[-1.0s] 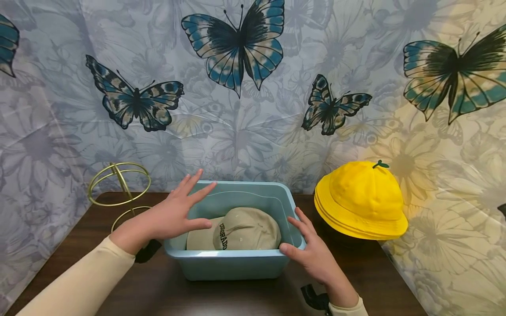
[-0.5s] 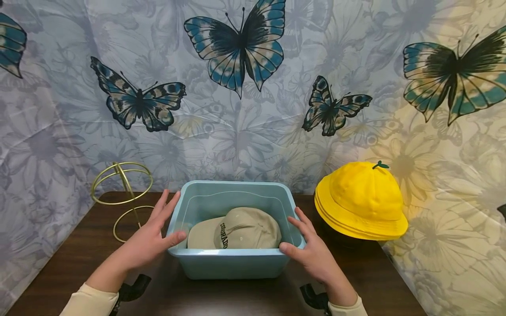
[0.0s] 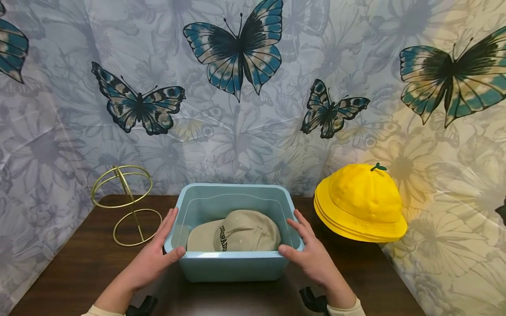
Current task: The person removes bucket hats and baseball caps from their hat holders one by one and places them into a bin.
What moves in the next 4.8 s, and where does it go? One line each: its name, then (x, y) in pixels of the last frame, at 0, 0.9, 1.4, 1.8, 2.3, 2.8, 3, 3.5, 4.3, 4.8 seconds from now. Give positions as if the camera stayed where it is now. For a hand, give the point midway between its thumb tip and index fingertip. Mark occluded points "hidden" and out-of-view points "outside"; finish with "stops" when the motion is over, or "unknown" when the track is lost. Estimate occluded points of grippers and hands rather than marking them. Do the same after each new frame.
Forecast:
right hand: (291, 231) (313, 223) (386, 207) (403, 194) (397, 190) (393, 188) (391, 189) (389, 195) (396, 195) (401, 192)

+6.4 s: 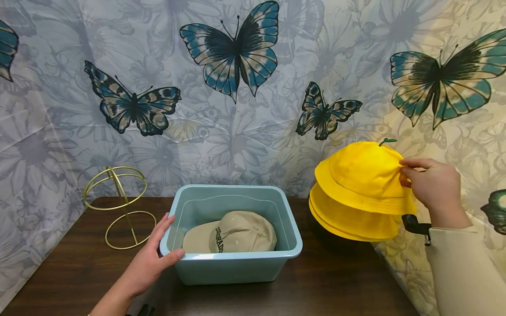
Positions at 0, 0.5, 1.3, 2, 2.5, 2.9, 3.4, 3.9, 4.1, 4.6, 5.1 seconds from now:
yellow bucket hat with green sprout: (364, 176) (362, 161) (316, 157) (273, 146) (244, 196) (245, 201) (236, 211) (234, 217) (234, 218) (233, 223) (231, 225)
right hand: (411, 165) (415, 146) (376, 132) (339, 113) (298, 161) (282, 178) (270, 186) (268, 197) (272, 199) (274, 212) (270, 217)

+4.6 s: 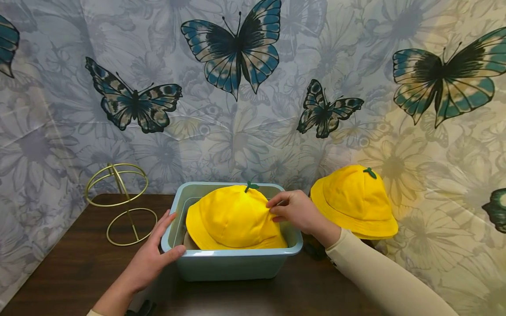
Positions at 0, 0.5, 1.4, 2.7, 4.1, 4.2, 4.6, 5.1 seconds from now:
yellow bucket hat with green sprout: (234, 220) (232, 222) (228, 226) (223, 232) (231, 229) stops
right hand: (275, 210) (271, 215) (232, 223) (232, 247) (270, 208) (277, 205) (326, 191) (390, 192)

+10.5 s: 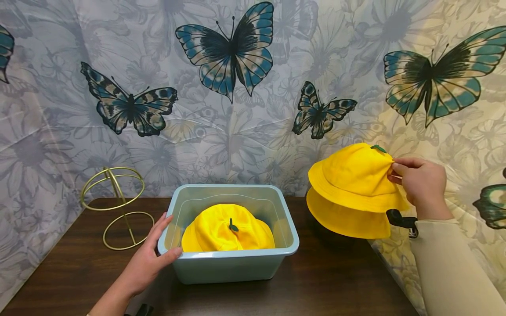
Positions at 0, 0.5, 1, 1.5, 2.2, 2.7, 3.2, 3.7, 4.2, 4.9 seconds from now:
yellow bucket hat with green sprout: (358, 177) (354, 169) (345, 158) (318, 158) (293, 142) (274, 124) (237, 178) (235, 206) stops
right hand: (403, 162) (397, 153) (394, 138) (372, 133) (357, 109) (342, 91) (294, 138) (276, 173) (271, 184) (274, 187)

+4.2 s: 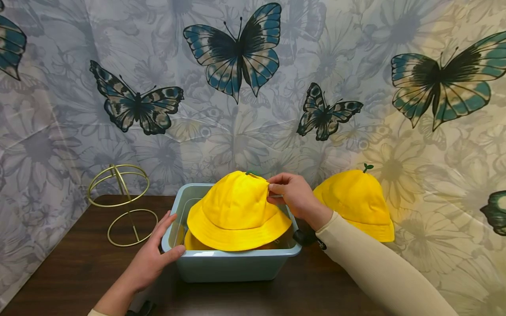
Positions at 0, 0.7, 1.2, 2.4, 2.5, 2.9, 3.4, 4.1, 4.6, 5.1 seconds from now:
yellow bucket hat with green sprout: (238, 212) (239, 210) (231, 221) (227, 223) (227, 224) (226, 227) (225, 228) (227, 226) stops
right hand: (275, 185) (278, 188) (271, 194) (226, 226) (226, 229) (228, 238) (227, 241) (235, 228) (248, 210) (290, 191)

